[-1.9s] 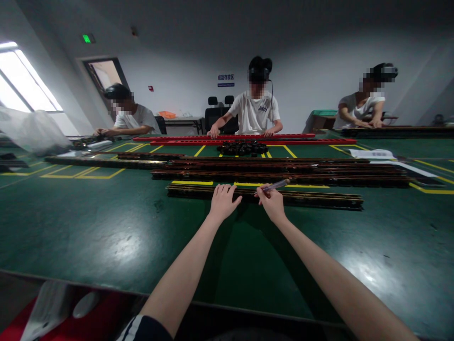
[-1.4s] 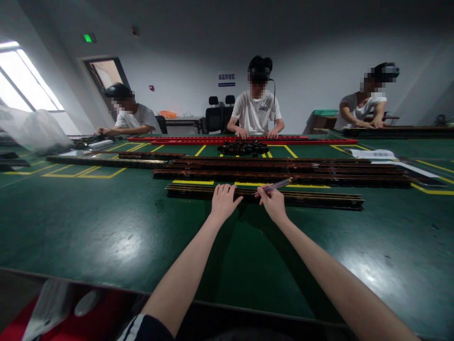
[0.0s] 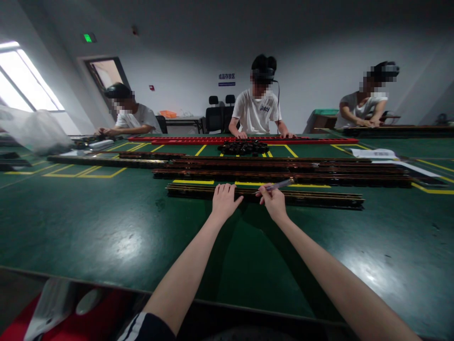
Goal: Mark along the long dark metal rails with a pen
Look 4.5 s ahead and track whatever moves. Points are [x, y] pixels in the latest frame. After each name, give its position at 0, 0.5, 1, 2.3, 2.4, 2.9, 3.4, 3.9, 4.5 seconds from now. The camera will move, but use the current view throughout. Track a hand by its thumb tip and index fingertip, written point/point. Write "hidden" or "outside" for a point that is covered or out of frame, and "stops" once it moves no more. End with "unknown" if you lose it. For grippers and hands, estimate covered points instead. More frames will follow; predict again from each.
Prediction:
bundle of dark metal rails: [256, 195] [256, 194] [256, 195] [254, 195] [255, 196] [255, 195] [252, 195] [250, 195] [247, 194]
left hand: [242, 195]/[235, 187] [242, 195]/[236, 187] [243, 196]/[235, 187] [242, 196]/[235, 187] [242, 196]/[235, 187] [242, 196]/[235, 187] [238, 195]/[233, 186] [234, 194]/[235, 185] [231, 195]/[236, 185]

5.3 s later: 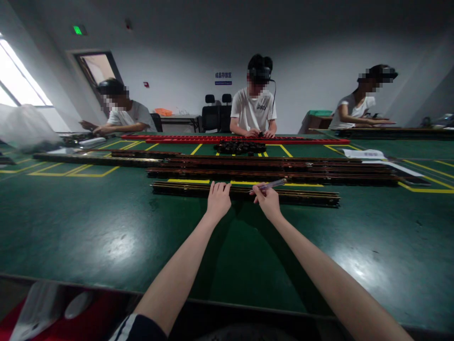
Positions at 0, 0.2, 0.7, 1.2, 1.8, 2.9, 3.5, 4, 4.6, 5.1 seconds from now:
bundle of dark metal rails: [240, 193] [240, 193] [240, 193] [240, 193] [239, 193] [238, 192] [236, 192] [236, 192] [233, 192] [230, 191]

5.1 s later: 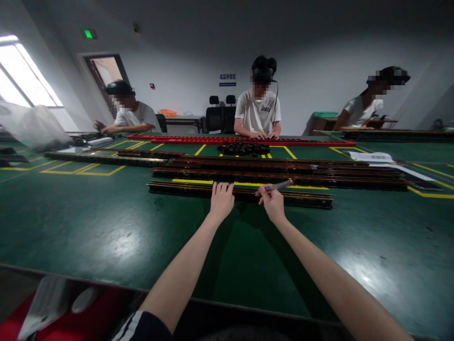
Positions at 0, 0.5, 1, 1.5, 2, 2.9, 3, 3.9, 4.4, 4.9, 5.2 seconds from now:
bundle of dark metal rails: [233, 192] [233, 192] [233, 193] [233, 192] [228, 192] [228, 192] [228, 193] [224, 192] [225, 192] [221, 192] [220, 192]

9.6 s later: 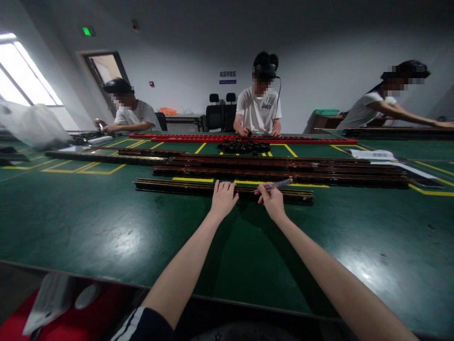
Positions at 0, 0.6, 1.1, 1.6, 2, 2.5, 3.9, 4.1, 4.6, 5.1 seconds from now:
bundle of dark metal rails: [219, 190] [219, 191] [215, 190] [214, 190] [214, 190] [214, 190] [211, 189] stops

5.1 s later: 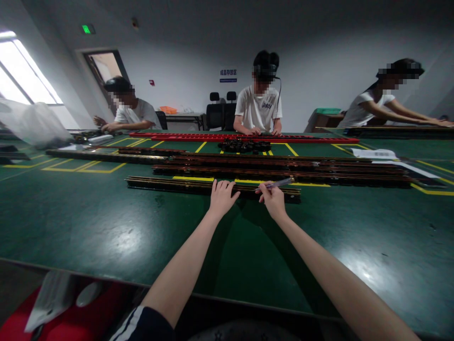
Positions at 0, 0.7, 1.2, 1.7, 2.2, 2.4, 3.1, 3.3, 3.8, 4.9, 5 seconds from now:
bundle of dark metal rails: [209, 189] [208, 188] [206, 188] [206, 188] [205, 188] [206, 188] [202, 188] stops

